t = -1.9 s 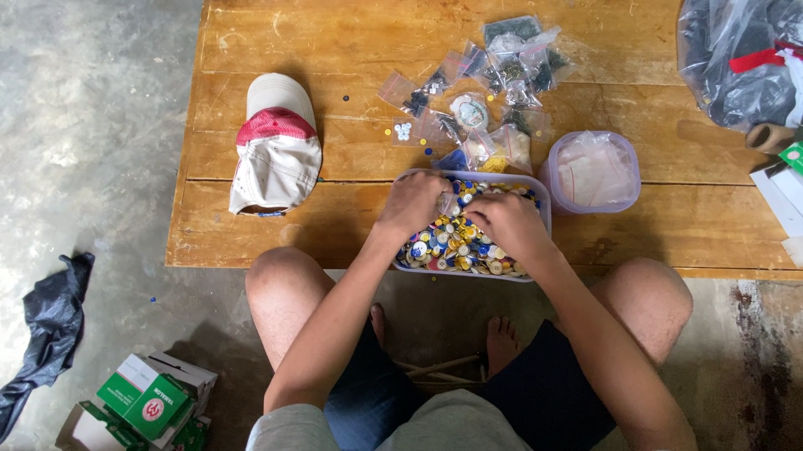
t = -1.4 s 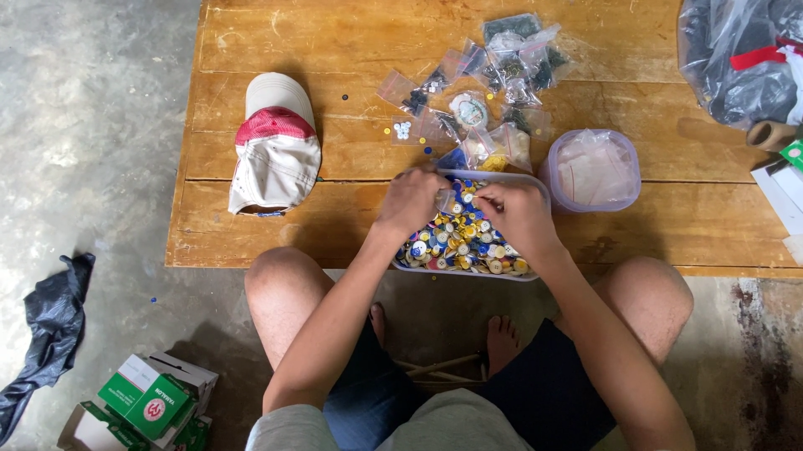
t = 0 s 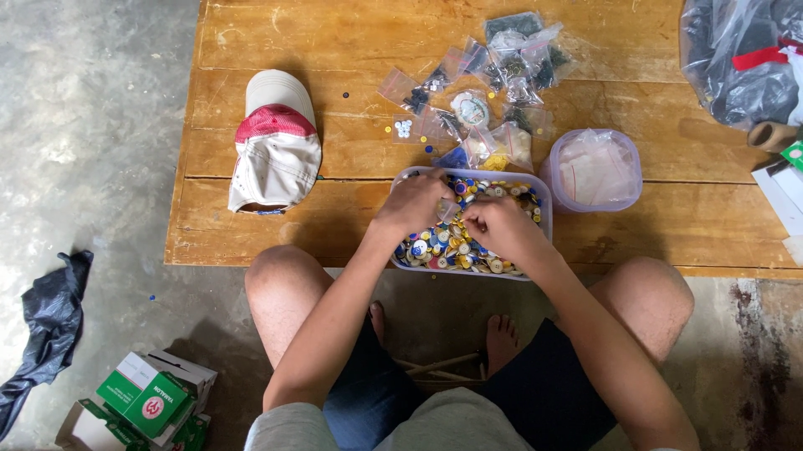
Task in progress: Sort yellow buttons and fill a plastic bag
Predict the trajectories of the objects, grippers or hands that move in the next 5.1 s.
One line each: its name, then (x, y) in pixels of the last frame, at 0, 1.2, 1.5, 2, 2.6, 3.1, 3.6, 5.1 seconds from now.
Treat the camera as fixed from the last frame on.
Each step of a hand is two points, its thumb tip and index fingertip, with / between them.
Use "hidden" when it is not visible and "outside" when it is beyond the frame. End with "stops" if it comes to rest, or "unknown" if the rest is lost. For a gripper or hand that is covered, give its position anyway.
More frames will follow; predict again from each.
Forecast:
small clear zip bag of yellow buttons: (445, 209) (449, 214) (446, 211) (445, 202) (441, 183) (440, 183) (443, 185) (441, 173)
small yellow button: hidden hidden hidden hidden (472, 184) (476, 182) (476, 185) (487, 173)
left hand: (437, 218)/(454, 205) (442, 224)/(450, 208) (440, 223)/(448, 206) (449, 215)/(455, 198) (473, 184)/(468, 190) (474, 180)/(471, 185) (476, 190)/(468, 190) (475, 173)/(476, 176)
right hand: (467, 221)/(465, 222) (462, 226)/(461, 225) (458, 227)/(456, 220) (457, 222)/(451, 215) (477, 188)/(472, 179) (481, 185)/(479, 176) (478, 189)/(476, 178) (488, 184)/(483, 174)

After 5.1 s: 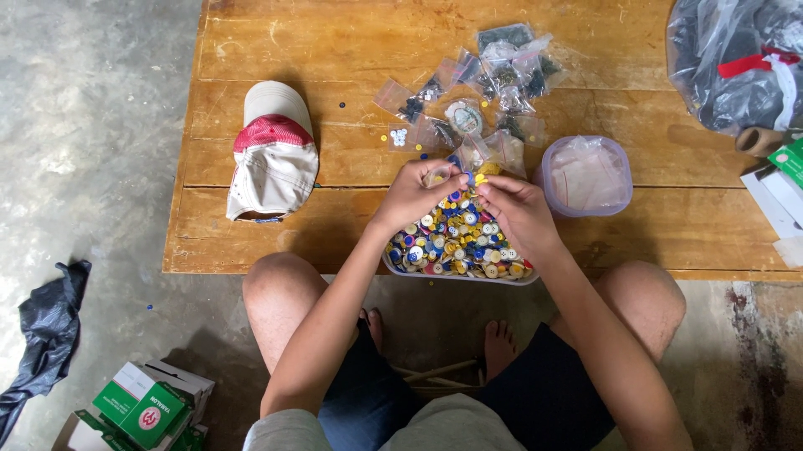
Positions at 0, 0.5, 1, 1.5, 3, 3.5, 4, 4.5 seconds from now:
small clear zip bag of yellow buttons: (435, 179) (455, 201) (455, 200) (455, 201) (417, 162) (433, 158) (436, 161) (459, 179)
left hand: (468, 178)/(469, 181) (479, 216)/(467, 215) (485, 209)/(476, 209) (480, 213)/(472, 208) (416, 131)/(414, 136) (430, 151)/(419, 133) (434, 156)/(423, 137) (483, 184)/(476, 179)
right hand: (482, 189)/(477, 180) (482, 193)/(477, 183) (478, 195)/(474, 184) (479, 198)/(462, 188) (471, 231)/(467, 228) (473, 240)/(474, 234) (470, 223)/(468, 220) (494, 188)/(491, 183)

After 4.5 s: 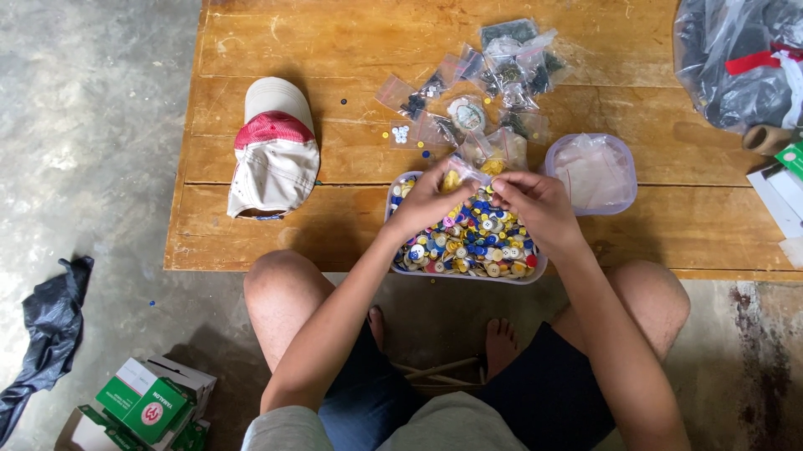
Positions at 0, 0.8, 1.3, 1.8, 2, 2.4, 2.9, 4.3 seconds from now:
small clear zip bag of yellow buttons: (459, 175) (467, 189) (468, 187) (437, 171) (434, 169) (431, 168) (437, 171) (462, 193)
left hand: (483, 181)/(477, 175) (482, 203)/(479, 181) (479, 199)/(477, 177) (457, 152)/(454, 152) (445, 146)/(449, 146) (435, 140)/(439, 143) (440, 143)/(446, 148) (489, 207)/(485, 181)
right hand: (494, 184)/(492, 179) (490, 186)/(491, 175) (491, 182)/(483, 174) (485, 206)/(480, 203) (484, 218)/(483, 217) (495, 214)/(497, 212) (489, 225)/(492, 213) (490, 188)/(489, 173)

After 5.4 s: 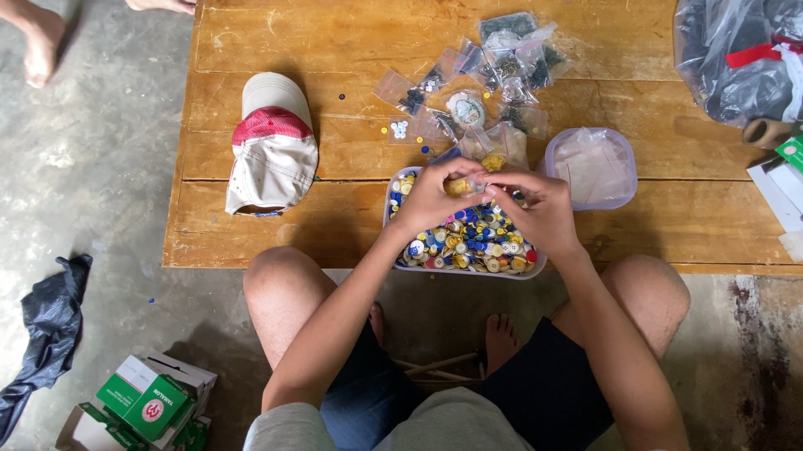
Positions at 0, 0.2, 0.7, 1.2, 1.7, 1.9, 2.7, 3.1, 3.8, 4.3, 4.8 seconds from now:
small clear zip bag of yellow buttons: (463, 185) (457, 172) (419, 151) (427, 150) (431, 152) (435, 156) (426, 156) (429, 157) (458, 174) (464, 181) (425, 158)
left hand: (493, 200)/(487, 173) (483, 173)/(482, 155) (442, 141)/(434, 136) (424, 138)/(415, 136) (441, 138)/(425, 131) (437, 138)/(428, 134) (417, 125)/(439, 141) (421, 127)/(444, 143) (481, 183)/(476, 159) (491, 197)/(484, 159) (432, 127)/(434, 131)
right hand: (489, 191)/(484, 180) (503, 177)/(498, 165) (461, 215)/(450, 210) (456, 221)/(453, 215) (450, 225)/(454, 219) (444, 241)/(444, 226) (465, 231)/(461, 224) (468, 225)/(466, 223) (491, 180)/(487, 171) (498, 172)/(485, 164) (468, 217)/(468, 218)

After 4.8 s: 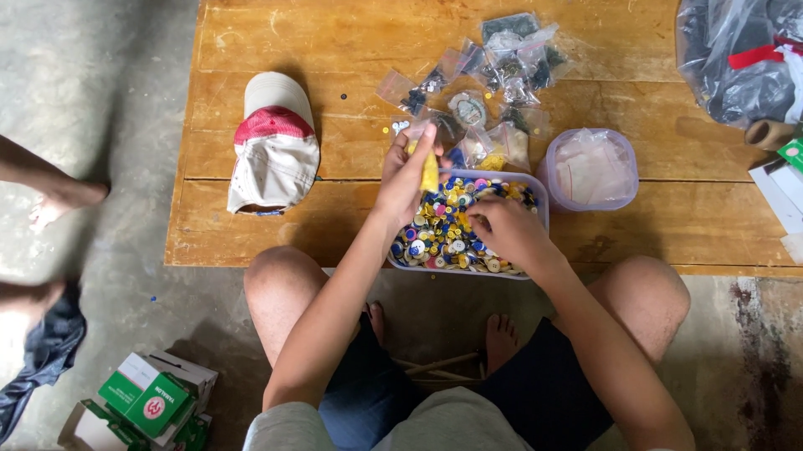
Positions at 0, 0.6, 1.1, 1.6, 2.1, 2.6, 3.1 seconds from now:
small clear zip bag of yellow buttons: (425, 159) (434, 147) (433, 126) (453, 127) (456, 136) (455, 182) (464, 183)
left hand: (432, 129)/(435, 132) (435, 135)/(438, 124) (444, 107)/(448, 107) (465, 102)/(469, 114) (463, 143)/(467, 108) (460, 192)/(469, 167) (471, 201)/(477, 168)
right hand: (469, 218)/(468, 219) (466, 221)/(462, 215) (456, 220)/(452, 216) (438, 227)/(439, 218) (452, 221)/(448, 220) (481, 183)/(482, 178) (488, 177)/(489, 166)

